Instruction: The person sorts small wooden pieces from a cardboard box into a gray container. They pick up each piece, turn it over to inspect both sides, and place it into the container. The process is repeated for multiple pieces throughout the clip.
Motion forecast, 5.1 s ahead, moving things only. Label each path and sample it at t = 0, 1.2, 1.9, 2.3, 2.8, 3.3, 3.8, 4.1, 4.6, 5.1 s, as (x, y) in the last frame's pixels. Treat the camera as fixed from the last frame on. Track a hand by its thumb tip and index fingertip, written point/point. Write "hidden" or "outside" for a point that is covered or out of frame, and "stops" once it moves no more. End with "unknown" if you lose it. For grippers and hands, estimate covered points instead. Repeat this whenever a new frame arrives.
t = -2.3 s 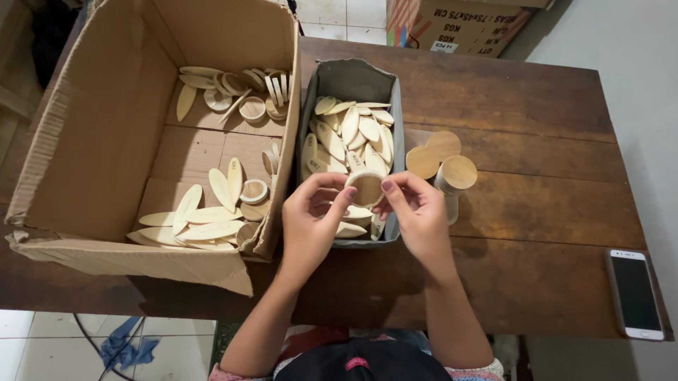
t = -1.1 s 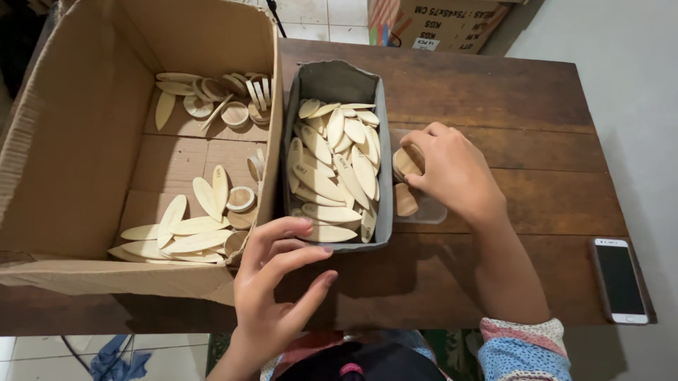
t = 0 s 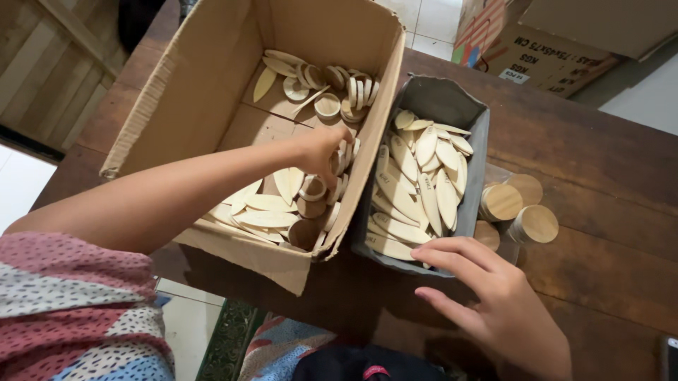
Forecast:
round wooden disc with pale rim: hidden (455, 229) (450, 213) (464, 213) (460, 214) (459, 218) (458, 217) (454, 219) (454, 210) (454, 210)
left hand: (334, 191)/(350, 144) (443, 250)/(449, 213) (442, 233)/(434, 188) (443, 222)/(447, 200) (441, 219)/(447, 201) (437, 225)/(445, 200) (438, 226)/(445, 204) (433, 222)/(446, 204) (435, 214)/(439, 188) (444, 226)/(443, 190)
right hand: (420, 294)/(414, 259) (460, 248)/(477, 210) (450, 233)/(477, 198) (481, 221)/(481, 208) (478, 219)/(477, 210) (485, 210)/(472, 206) (473, 208)/(466, 203) (469, 207)/(459, 204) (452, 232)/(475, 197) (478, 219)/(475, 197)

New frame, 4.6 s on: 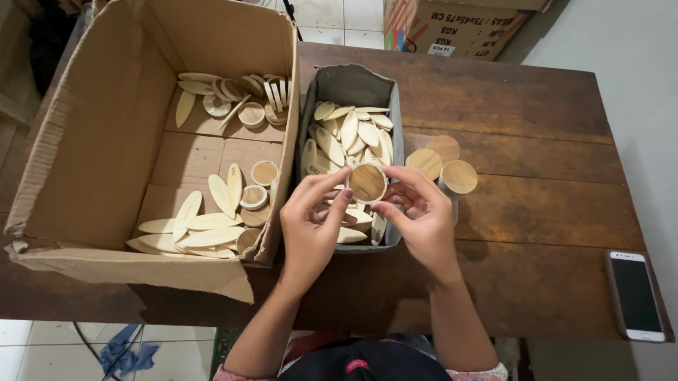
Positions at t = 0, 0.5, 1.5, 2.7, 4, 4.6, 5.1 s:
round wooden disc with pale rim: (367, 183) (368, 183) (366, 183) (374, 179) (366, 186) (424, 161) (422, 164)
left hand: (347, 191)/(345, 166) (360, 200)/(350, 167) (362, 201)/(345, 172) (361, 197)/(349, 166) (346, 188)/(346, 170) (362, 227)/(358, 196) (350, 246)/(354, 226)
right hand: (373, 204)/(385, 167) (392, 186)/(387, 167) (379, 183)/(380, 166) (394, 185)/(390, 173) (372, 205)/(384, 173) (419, 187)/(414, 141) (424, 181)/(416, 145)

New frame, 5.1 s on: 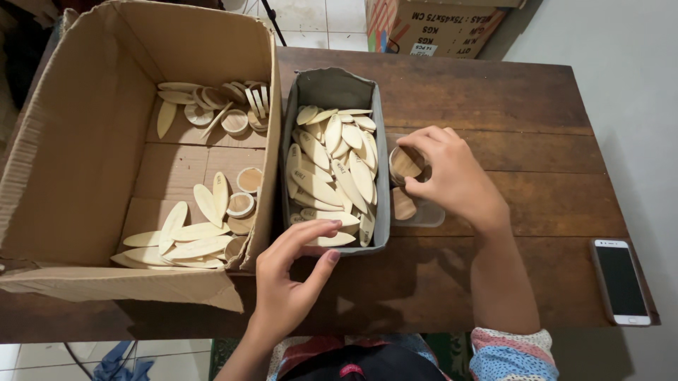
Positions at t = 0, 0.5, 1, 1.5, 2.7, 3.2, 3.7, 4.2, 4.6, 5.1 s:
round wooden disc with pale rim: (235, 122) (235, 122) (235, 122) hidden (339, 211) (345, 187) (350, 186) (353, 188) stops
left hand: (334, 248)/(338, 229) (338, 262)/(344, 245) (242, 259)/(250, 241) (238, 129)/(229, 125) (346, 237)/(327, 189) (340, 208)/(326, 171) (342, 210)/(329, 170) (346, 207)/(333, 173) (339, 198)/(340, 185) (337, 195)/(340, 182)
right hand: (407, 179)/(398, 144) (407, 186)/(396, 146) (391, 174)/(399, 127) (375, 193)/(384, 154) (362, 231)/(360, 196) (359, 201)/(366, 175) (367, 197)/(371, 173) (369, 193)/(369, 178) stops

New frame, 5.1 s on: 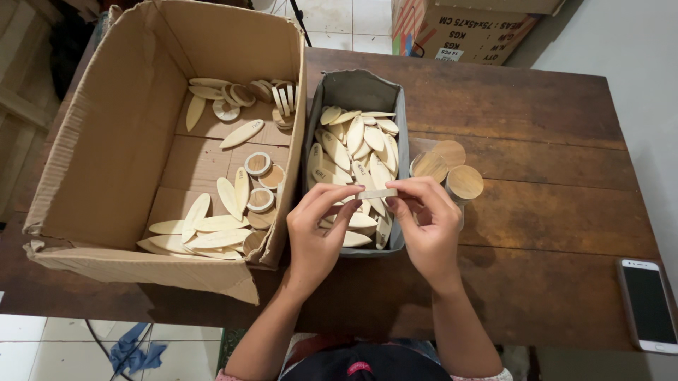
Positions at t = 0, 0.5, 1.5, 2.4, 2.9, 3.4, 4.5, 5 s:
round wooden disc with pale rim: (377, 194) (377, 193) (376, 192) (371, 188) (375, 196) (365, 200) (422, 207) (422, 207)
left hand: (358, 198)/(363, 185) (358, 198)/(362, 185) (358, 198)/(360, 184) (371, 214)/(352, 171) (365, 201)/(363, 190) (358, 209)/(348, 187) (352, 245)/(352, 230) (293, 277)/(290, 263)
right hand: (392, 194)/(389, 183) (393, 192)/(389, 183) (389, 193)/(389, 182) (376, 209)/(392, 173) (394, 196)/(394, 186) (379, 210)/(390, 179) (418, 221)/(434, 211) (416, 224)/(433, 209)

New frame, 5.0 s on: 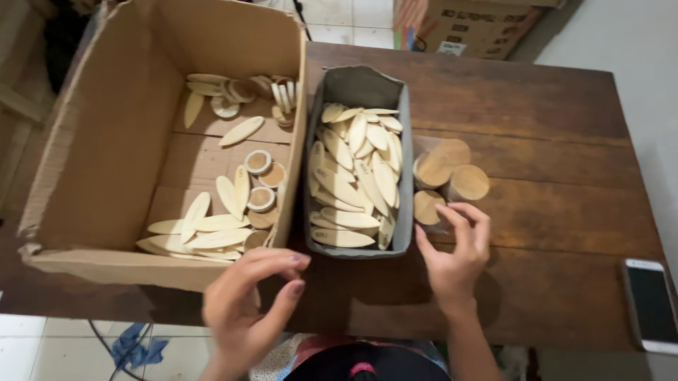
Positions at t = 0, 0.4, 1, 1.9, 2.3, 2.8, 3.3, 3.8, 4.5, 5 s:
round wooden disc with engraved white ring: (257, 162) (257, 162) (257, 165) (380, 202) (372, 196) (371, 206) (369, 201) (370, 201) (377, 199) (373, 192)
left hand: (299, 279)/(296, 265) (259, 151)/(270, 150) (262, 165)/(262, 160) (382, 226)/(361, 179) (368, 217)/(352, 184) (365, 224)/(354, 194) (361, 219)/(351, 190) (361, 222)/(349, 188) (361, 205)/(361, 195) (353, 198)/(352, 180)
right hand: (421, 222)/(439, 207) (427, 227)/(434, 213) (402, 233)/(404, 218) (396, 212)/(397, 183) (375, 222)/(391, 185) (367, 226)/(374, 185) (379, 219)/(386, 191) (382, 216)/(385, 197) (395, 197)/(391, 191) (384, 210)/(394, 180)

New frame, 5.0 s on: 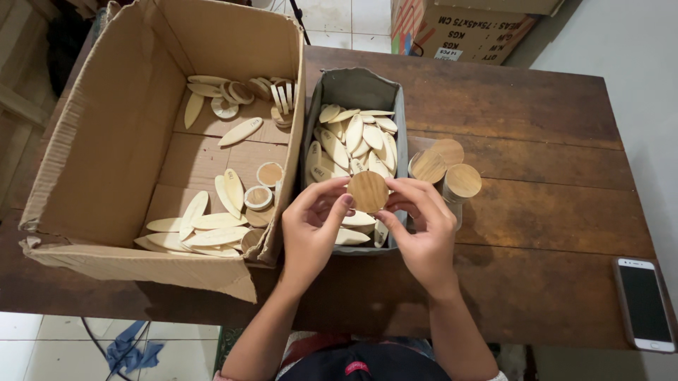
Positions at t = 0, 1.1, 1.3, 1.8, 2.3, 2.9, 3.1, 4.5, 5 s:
round wooden disc with engraved white ring: (367, 192) (371, 195) (369, 195) (365, 194) (369, 205) (477, 176) (468, 178) (451, 177) (451, 177)
round wooden disc with thin white rim: (270, 174) (270, 174) (270, 174) (270, 174) (270, 174) (270, 174) (270, 174) hidden (242, 127)
left hand: (348, 197)/(347, 180) (355, 202)/(357, 186) (352, 202)/(356, 188) (350, 201)/(345, 182) (354, 212)/(349, 195) (353, 244)/(357, 239) (350, 243)/(357, 245) (258, 187)/(289, 162) (213, 163)/(240, 165)
right hand: (378, 209)/(387, 179) (386, 195)/(385, 188) (386, 195)/(383, 189) (378, 207)/(383, 187) (379, 211)/(374, 203) (492, 175)/(495, 168) (485, 177)/(486, 169) (454, 183)/(457, 172) (453, 190)/(458, 173)

